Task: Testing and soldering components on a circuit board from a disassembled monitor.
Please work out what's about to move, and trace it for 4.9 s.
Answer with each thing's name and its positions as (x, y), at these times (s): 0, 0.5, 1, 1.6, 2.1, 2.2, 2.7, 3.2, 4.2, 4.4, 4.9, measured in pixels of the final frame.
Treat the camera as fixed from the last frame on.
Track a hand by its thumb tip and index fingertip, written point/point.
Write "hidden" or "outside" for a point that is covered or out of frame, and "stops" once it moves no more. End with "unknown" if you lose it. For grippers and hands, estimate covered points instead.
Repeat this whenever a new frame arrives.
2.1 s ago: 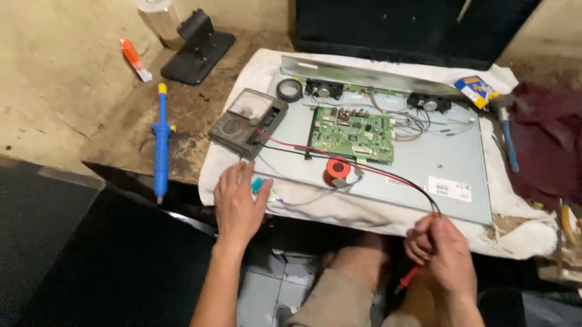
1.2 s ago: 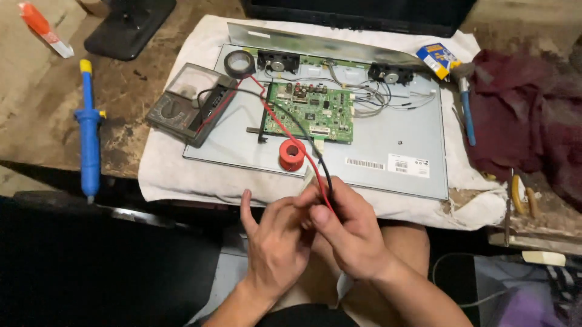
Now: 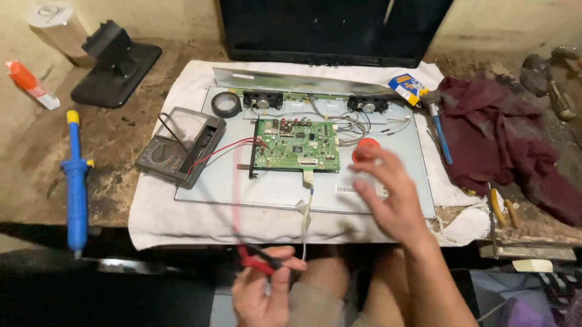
red multimeter probe: (256, 265) (170, 279) (24, 302) (276, 106) (263, 99) (279, 103) (311, 130) stops
black multimeter probe: (266, 257) (332, 204) (381, 165) (361, 134) (349, 143) (349, 144) (349, 147) (349, 148) (348, 146) stops
red solder spool: (366, 152) (380, 141) stops
left hand: (279, 268)/(292, 259) (198, 309)/(204, 299) (25, 298)/(47, 251) (305, 108)/(304, 108) (288, 88)/(288, 87) (301, 103)/(303, 104) (323, 131)/(322, 131) (324, 133)/(323, 132) (321, 131)/(321, 134) stops
right hand: (359, 183)/(348, 170) (408, 178)/(407, 173) (389, 136)/(366, 146) (350, 127)/(347, 121) (339, 140)/(338, 133) (339, 143)/(337, 136) (339, 145)/(337, 137) (337, 147)/(335, 139) (335, 144)/(334, 137) stops

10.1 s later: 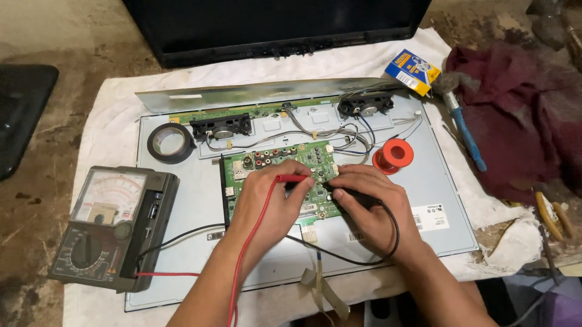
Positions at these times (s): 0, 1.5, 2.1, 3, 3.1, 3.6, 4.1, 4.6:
red multimeter probe: (293, 178) (296, 180) (292, 182) (263, 172) (264, 173) (277, 177) (269, 169) (278, 174)
black multimeter probe: (353, 193) (354, 195) (359, 196) (350, 196) (351, 195) (377, 208) (411, 225) (360, 186)
left hand: (308, 182)/(311, 177) (314, 182)/(317, 175) (310, 185)/(314, 180) (280, 177)/(283, 177) (283, 178)/(287, 178) (291, 183)/(296, 182) (285, 177)/(288, 175) (294, 179)/(295, 178)
right hand: (335, 189)/(330, 182) (334, 189)/(329, 183) (338, 191)/(334, 185) (332, 192)/(328, 183) (332, 193)/(328, 183) (330, 200)/(315, 191) (399, 212)/(377, 192) (355, 189)/(356, 179)

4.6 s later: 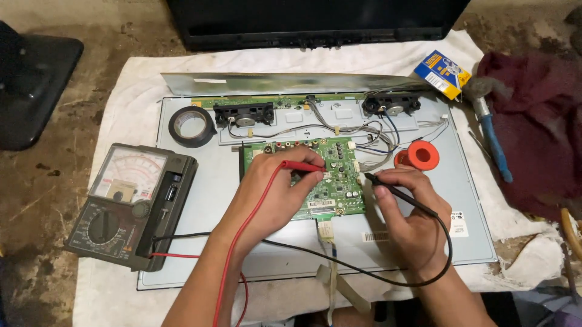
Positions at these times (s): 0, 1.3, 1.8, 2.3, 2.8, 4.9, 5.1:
red multimeter probe: (303, 166) (283, 150) (312, 172) (317, 171) hidden hidden hidden
black multimeter probe: (387, 186) hidden (373, 210) (368, 220) stops
maroon cloth: (537, 132) (537, 132) (537, 132) (537, 132) (537, 132) outside outside
black and red cutting pliers: hidden hidden hidden hidden hidden (546, 148) (533, 145)
left hand: (319, 172)/(320, 172) (301, 148)/(302, 148) (321, 174)/(321, 169) (341, 171)/(342, 165) outside/(365, 316) unknown
right hand: (380, 189)/(381, 178) (337, 213)/(327, 202) (348, 202)/(344, 187) (420, 230)/(399, 220) (450, 208)/(446, 211) outside (528, 163)/(536, 141)

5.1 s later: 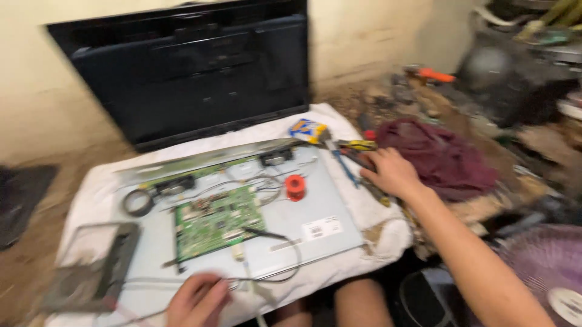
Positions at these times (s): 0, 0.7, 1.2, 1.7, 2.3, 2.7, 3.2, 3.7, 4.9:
maroon cloth: (435, 162) (435, 162) (435, 162) (435, 162) (409, 148) (396, 147) stops
black and red cutting pliers: (361, 161) (376, 119) (287, 191) (355, 144) (347, 152) stops
dark needle-nose pliers: hidden hidden hidden hidden hidden hidden (421, 70) (324, 133) (255, 197)
tiny electronic component: hidden (254, 174) (244, 177) (243, 183) (244, 175) (245, 178) (247, 176) (224, 170) (220, 165)
left hand: (224, 285)/(220, 280) (252, 180)/(250, 173) (245, 181)/(236, 175) (245, 187)/(237, 173) (246, 177)/(243, 167) (243, 181)/(243, 175) (244, 180)/(244, 175) (222, 172)/(221, 166) (219, 170)/(219, 159)
right hand: (361, 172)/(365, 158) (354, 125)/(372, 112) (277, 195)/(278, 175) (345, 149)/(355, 132) (433, 133)/(434, 128) (377, 124)/(402, 132) (428, 63)/(429, 71) (365, 152)/(355, 136) (250, 212)/(249, 213)

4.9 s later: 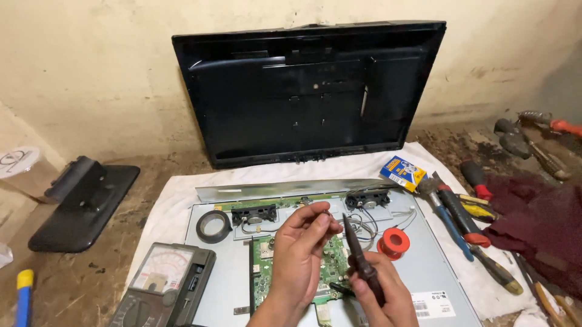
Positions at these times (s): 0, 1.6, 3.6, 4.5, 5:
dark needle-nose pliers: (361, 259) (348, 280) (372, 260) (412, 259) (408, 258)
orange soldering iron: (557, 124) (557, 124) outside outside (576, 281)
tiny electronic component: (328, 213) (327, 242) hidden (447, 263) (444, 259)
left hand: (328, 221)/(327, 206) (389, 256)/(417, 279) (348, 270)/(365, 248) (431, 270)/(394, 251) (428, 269)/(390, 256)
right hand: (357, 280)/(350, 276) (386, 278)/(382, 287) outside outside outside/(579, 281)

